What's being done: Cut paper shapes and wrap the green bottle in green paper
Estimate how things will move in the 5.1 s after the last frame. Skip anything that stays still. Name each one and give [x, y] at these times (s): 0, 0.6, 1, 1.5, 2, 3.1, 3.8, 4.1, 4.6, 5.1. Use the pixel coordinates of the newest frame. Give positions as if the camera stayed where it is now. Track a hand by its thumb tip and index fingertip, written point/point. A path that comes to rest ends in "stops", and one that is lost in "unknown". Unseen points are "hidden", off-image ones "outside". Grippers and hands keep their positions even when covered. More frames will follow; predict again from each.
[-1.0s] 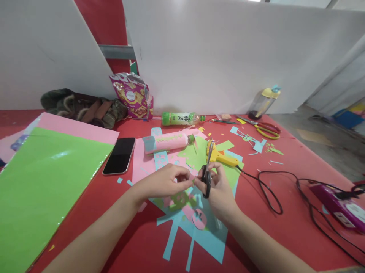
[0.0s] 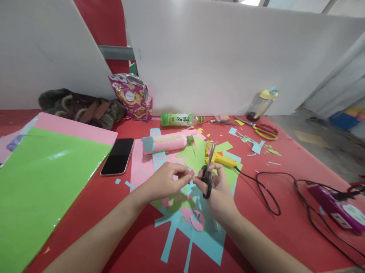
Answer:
black-handled scissors: [208, 171] [190, 187] [190, 190] [192, 189] [192, 188] [192, 188] [192, 188] [192, 188] stops
small pink paper piece: [193, 175] [180, 161] [182, 166] [183, 165] [184, 165] [184, 166] [183, 167] [183, 166] [182, 167] [181, 169]
left hand: [192, 176]/[184, 186] [179, 159]/[173, 170] [180, 167]/[172, 176] [182, 167]/[178, 176] [181, 167]/[178, 176] [183, 168]/[178, 179] [182, 169]/[178, 180] [182, 170]/[176, 180] [181, 170]/[173, 180] [180, 171]/[172, 181]
right hand: [194, 178]/[211, 171] [197, 204]/[193, 189] [198, 206]/[192, 192] [201, 205]/[193, 191] [201, 204]/[192, 192] [202, 202]/[192, 192] [202, 202]/[193, 192] [202, 204]/[194, 193] [201, 203]/[193, 193] [197, 204]/[192, 193]

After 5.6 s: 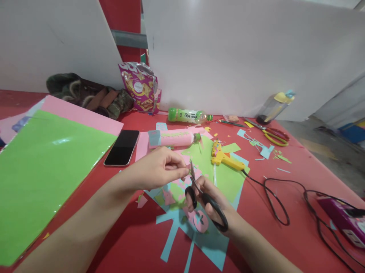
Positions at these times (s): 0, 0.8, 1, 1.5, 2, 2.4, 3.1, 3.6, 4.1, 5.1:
black-handled scissors: [198, 190] [197, 191] [197, 191] [197, 191] [198, 190] [198, 189] [200, 189] [202, 187] [205, 185] [208, 187]
small pink paper piece: [189, 168] [189, 170] [189, 171] [188, 170] [189, 170] [190, 170] [192, 169] [194, 168] [198, 168] [201, 167]
left hand: [190, 171]/[177, 180] [190, 174]/[177, 183] [190, 174]/[176, 184] [190, 173]/[174, 182] [190, 173]/[179, 184] [191, 173]/[180, 184] [191, 174]/[183, 185] [196, 169]/[181, 179] [199, 170]/[192, 186] [203, 169]/[197, 185]
right hand: [209, 208]/[200, 194] [207, 211]/[199, 197] [207, 209]/[199, 195] [207, 209]/[199, 195] [209, 208]/[200, 194] [210, 208]/[201, 194] [213, 205]/[202, 194] [214, 202]/[202, 192] [215, 199]/[203, 190] [211, 196]/[205, 189]

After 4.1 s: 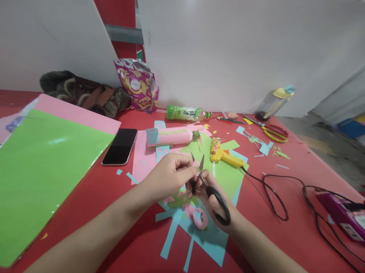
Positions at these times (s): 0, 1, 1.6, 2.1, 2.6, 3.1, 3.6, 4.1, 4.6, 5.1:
black-handled scissors: [204, 183] [206, 184] [207, 185] [206, 185] [205, 184] [208, 175] [215, 174] stops
small pink paper piece: [196, 165] [200, 165] [200, 165] [200, 164] [199, 164] [199, 165] [200, 182] [199, 182] [198, 176] [202, 177]
left hand: [198, 168]/[191, 184] [201, 166]/[195, 183] [203, 167]/[195, 184] [202, 168]/[195, 183] [203, 166]/[194, 183] [201, 168]/[193, 184] [199, 187]/[188, 198] [198, 185]/[188, 194] [196, 172]/[190, 181] [202, 175]/[192, 185]
right hand: [214, 197]/[202, 187] [210, 194]/[204, 187] [209, 195]/[203, 187] [207, 193]/[204, 188] [204, 193]/[203, 188] [208, 181]/[209, 180] [200, 185]/[214, 177] [200, 184]/[214, 178] [202, 180]/[216, 175] [202, 179]/[216, 175]

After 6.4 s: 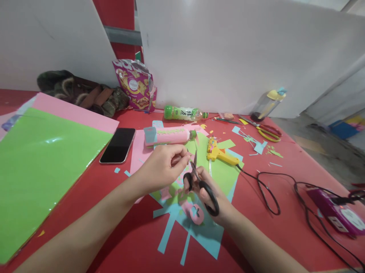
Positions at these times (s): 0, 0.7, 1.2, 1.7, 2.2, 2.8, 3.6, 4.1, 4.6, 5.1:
left hand: [188, 158]/[182, 167] [190, 159]/[186, 167] [191, 158]/[188, 166] [191, 159]/[183, 168] [188, 159]/[180, 168] [189, 161]/[180, 169] [189, 160]/[181, 169] [187, 162]/[177, 171] stops

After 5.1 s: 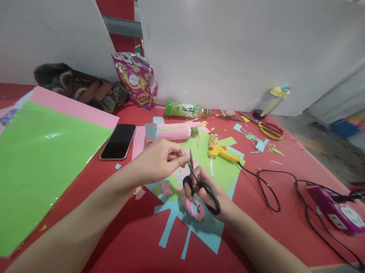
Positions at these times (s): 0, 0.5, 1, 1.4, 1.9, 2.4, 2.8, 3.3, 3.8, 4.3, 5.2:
left hand: [189, 160]/[177, 167] [189, 161]/[176, 167] [189, 160]/[178, 167] [191, 159]/[178, 167] [187, 161]/[177, 168] [187, 159]/[176, 167] [186, 160]/[177, 169] [187, 163]/[180, 171] [187, 163]/[181, 171] [195, 162]/[186, 170] [197, 159]/[187, 170]
right hand: [202, 190]/[199, 184] [203, 190]/[199, 184] [201, 190]/[199, 184] [207, 189]/[199, 184] [207, 190]/[197, 185] [208, 183]/[197, 185] [207, 186]/[198, 184] [207, 189]/[198, 184] [206, 189]/[198, 184] [210, 187]/[200, 182] [209, 187]/[200, 181]

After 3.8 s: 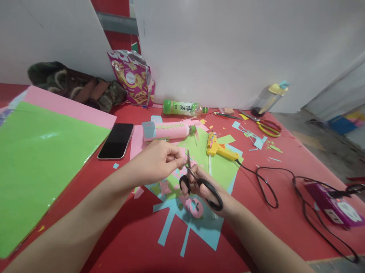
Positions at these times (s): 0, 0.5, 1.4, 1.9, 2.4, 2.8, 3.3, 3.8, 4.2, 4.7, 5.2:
black-handled scissors: [194, 176] [196, 173] [197, 172] [198, 172] [199, 172] [199, 172] [198, 172] [197, 171] [197, 171] [204, 165] [210, 163]
small pink paper piece: [186, 160] [190, 157] [192, 156] [193, 156] [194, 156] [194, 156] [194, 156] [193, 155] [193, 155] [195, 157] [195, 174]
left hand: [185, 161]/[179, 169] [192, 160]/[184, 169] [194, 157]/[185, 168] [194, 157]/[186, 169] [194, 157]/[190, 171] [195, 156]/[190, 170] [195, 156]/[190, 169] [194, 156]/[186, 169] [194, 155]/[185, 168] [197, 160]/[188, 172] [195, 177]/[182, 185]
right hand: [204, 187]/[196, 182] [207, 185]/[198, 180] [206, 184]/[198, 178] [205, 182]/[198, 178] [206, 182]/[199, 178] [203, 181]/[199, 177] [200, 180]/[199, 177] [197, 180]/[199, 177] [198, 180]/[199, 178] [206, 170]/[205, 168] [194, 175]/[207, 166]

